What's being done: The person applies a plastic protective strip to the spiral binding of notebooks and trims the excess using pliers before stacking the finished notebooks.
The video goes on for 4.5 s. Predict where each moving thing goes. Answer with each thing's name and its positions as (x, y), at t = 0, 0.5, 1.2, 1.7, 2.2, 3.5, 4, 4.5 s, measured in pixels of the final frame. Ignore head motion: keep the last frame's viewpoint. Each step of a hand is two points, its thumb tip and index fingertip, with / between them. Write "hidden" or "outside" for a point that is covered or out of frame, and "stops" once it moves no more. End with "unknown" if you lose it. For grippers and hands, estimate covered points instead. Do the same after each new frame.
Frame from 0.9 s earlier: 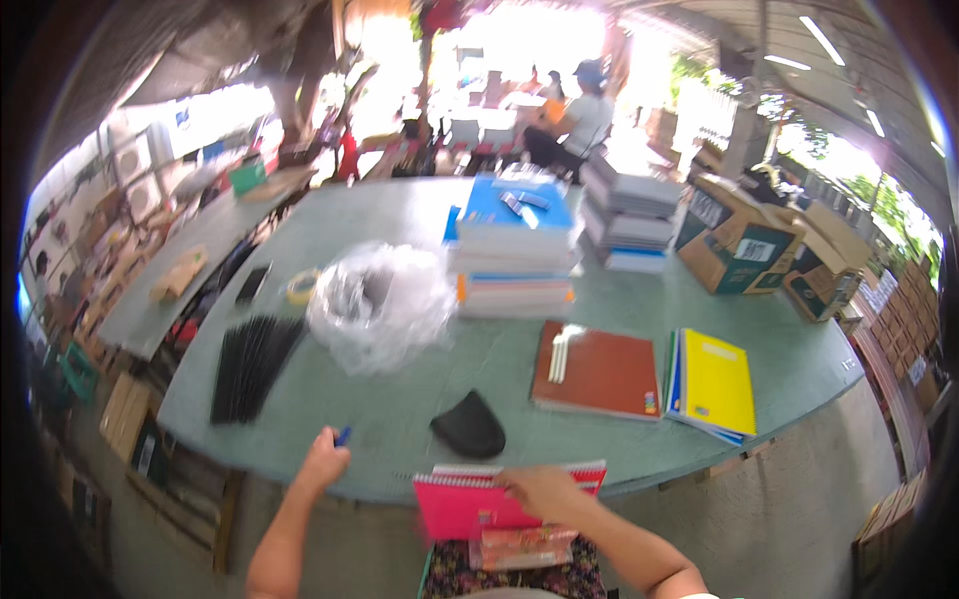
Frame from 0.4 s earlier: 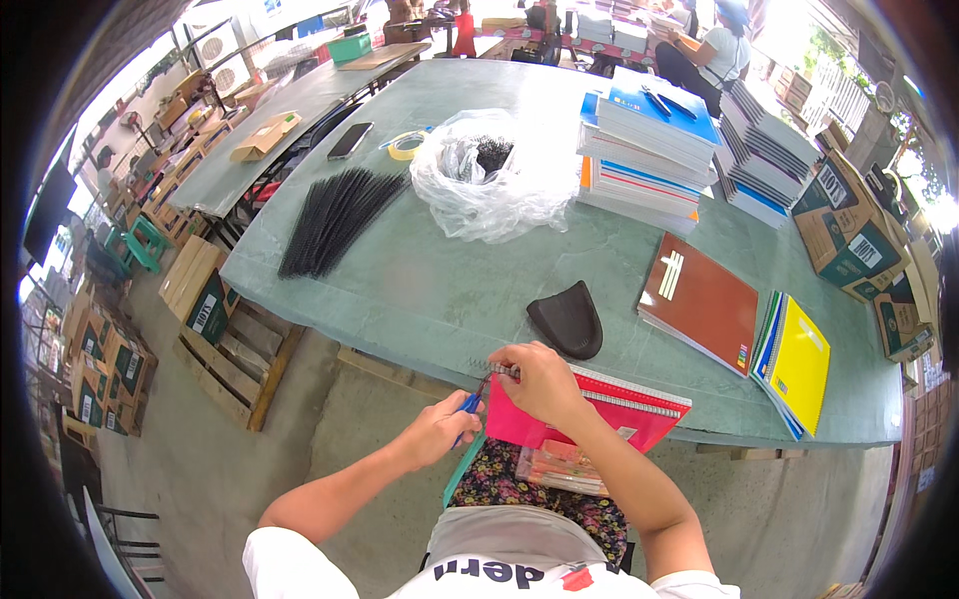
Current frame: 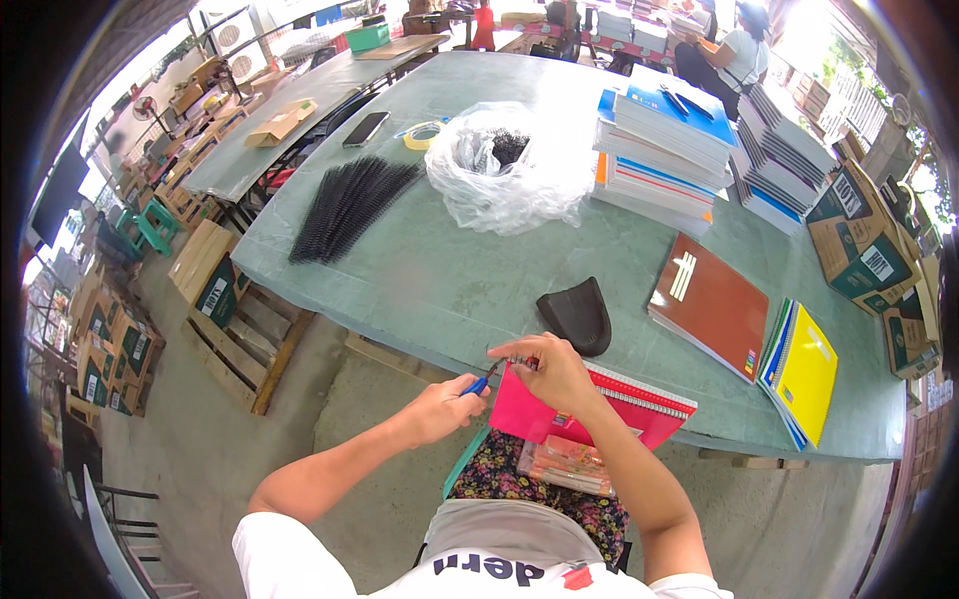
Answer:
blue-handled pliers: (478, 385) (479, 385) (453, 370) (434, 138) (415, 249) (414, 248) (424, 252) (424, 252)
pink spiral notebook: (584, 415) (583, 415) (586, 411) (570, 423) (876, 333) (809, 383) stops
brown notebook: (710, 305) (710, 305) (710, 305) (710, 305) (710, 305) (688, 247) (662, 401) (589, 411)
left hand: (477, 403)/(483, 394) (481, 399)/(475, 393) (471, 384)/(467, 386) (452, 145)/(450, 153) (419, 253)/(399, 241) (456, 264)/(440, 239) (578, 366)/(600, 338) (440, 307)/(431, 290)
right hand: (515, 371)/(495, 353) (511, 375)/(490, 362) (514, 370)/(521, 363) (527, 426)/(532, 414) (868, 339)/(882, 316) (702, 284)/(696, 239) (733, 466)/(749, 416) (672, 394)/(683, 382)

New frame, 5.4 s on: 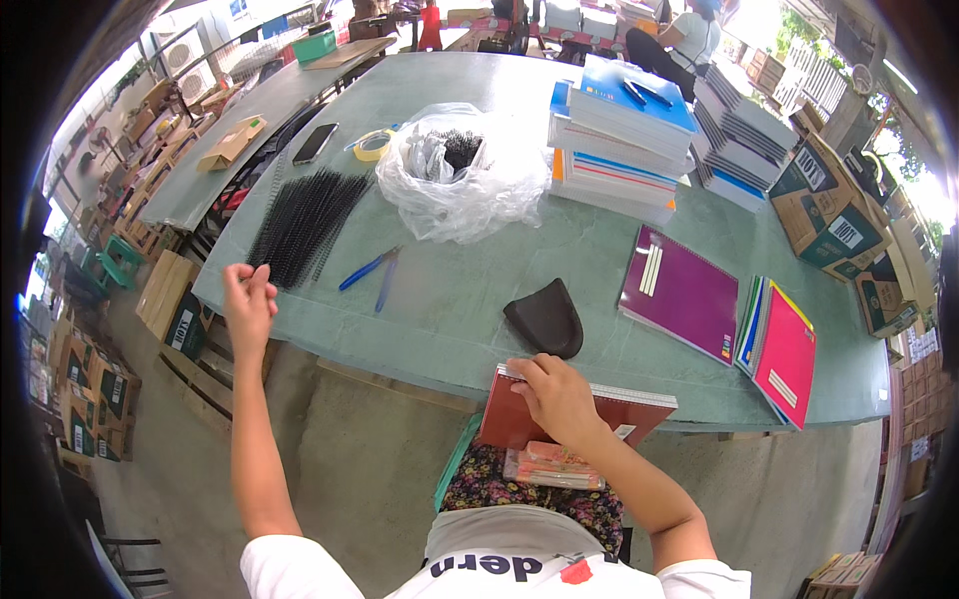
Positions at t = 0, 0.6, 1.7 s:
black spiral binding coil: (262, 225) (387, 381) (413, 396)
left hand: (255, 270)/(246, 272) (406, 383)/(408, 361) (464, 401)/(456, 393)
right hand: (511, 393)/(513, 367) (498, 397)/(508, 379) (496, 404)/(497, 391)

